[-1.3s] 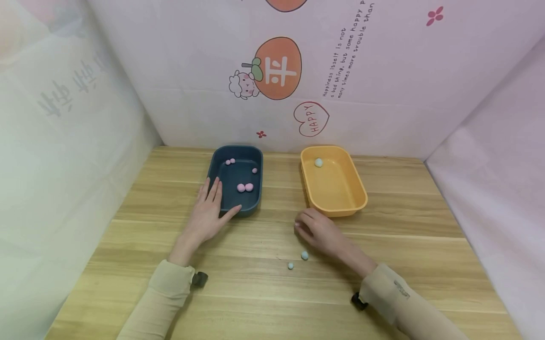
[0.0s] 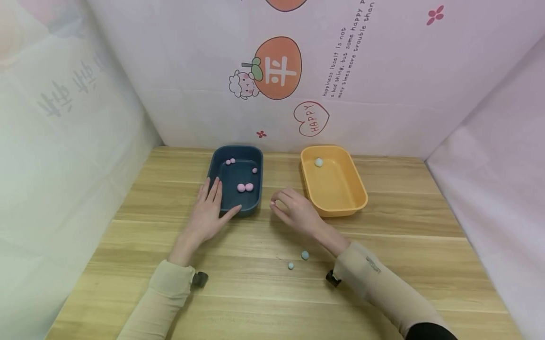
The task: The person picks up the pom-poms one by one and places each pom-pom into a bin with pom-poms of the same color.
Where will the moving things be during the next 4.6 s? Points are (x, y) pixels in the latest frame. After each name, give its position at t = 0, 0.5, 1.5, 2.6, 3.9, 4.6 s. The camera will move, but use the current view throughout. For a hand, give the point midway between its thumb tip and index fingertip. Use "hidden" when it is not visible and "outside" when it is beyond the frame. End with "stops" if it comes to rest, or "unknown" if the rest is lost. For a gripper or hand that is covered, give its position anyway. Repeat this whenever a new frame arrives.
small pink pom-pom: (272, 203) (261, 192) (249, 173) (221, 178) stops
right hand: (276, 205) (266, 191) (253, 174) (303, 172) (354, 182) (351, 182)

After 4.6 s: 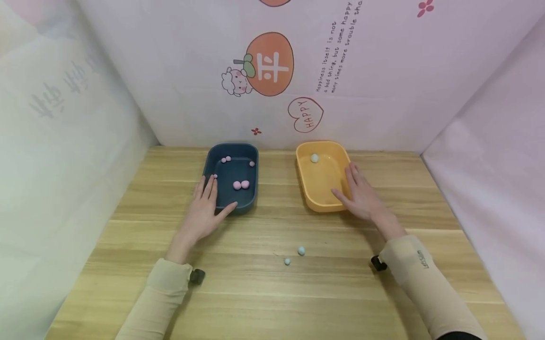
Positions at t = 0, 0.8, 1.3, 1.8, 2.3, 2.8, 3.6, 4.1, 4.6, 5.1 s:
medium light blue pom-pom: (301, 250) (301, 250) (301, 250) (301, 250) (301, 250) (301, 250) (301, 250) (302, 249) (300, 250) (289, 246)
left hand: (230, 192) (232, 191) (241, 196) (263, 218) (272, 231) (278, 234) (305, 243) (310, 249) (308, 251) (298, 249)

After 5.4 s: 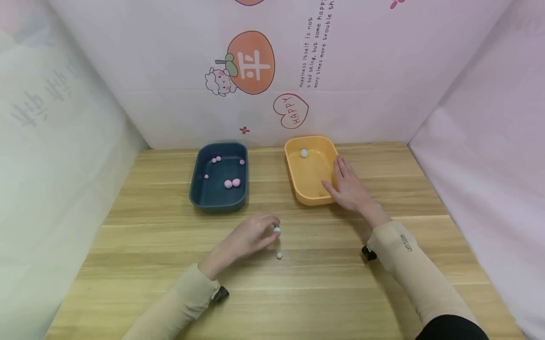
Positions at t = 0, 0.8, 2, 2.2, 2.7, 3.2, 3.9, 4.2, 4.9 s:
medium light blue pom-pom: (277, 230) (283, 193) (308, 168) (306, 171) (302, 178) (296, 186) stops
left hand: (284, 231) (291, 194) (315, 170) (317, 167) (308, 173) (301, 185) (295, 208) (293, 222) (290, 249)

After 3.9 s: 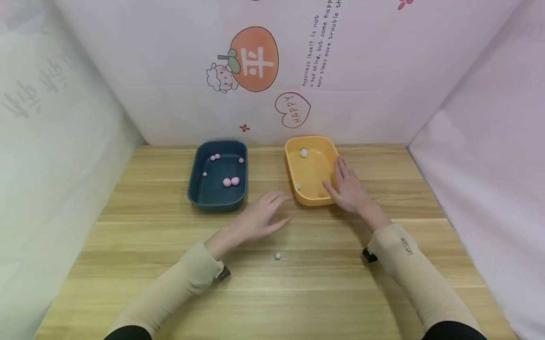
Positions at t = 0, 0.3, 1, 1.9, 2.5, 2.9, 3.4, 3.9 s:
small light blue pom-pom: (278, 256) (278, 256) (278, 256) (277, 255) (288, 238) (295, 213) (303, 187) (309, 171)
left hand: (296, 209) (293, 223) (290, 251) (285, 257) (295, 239) (302, 214) (309, 188) (315, 173)

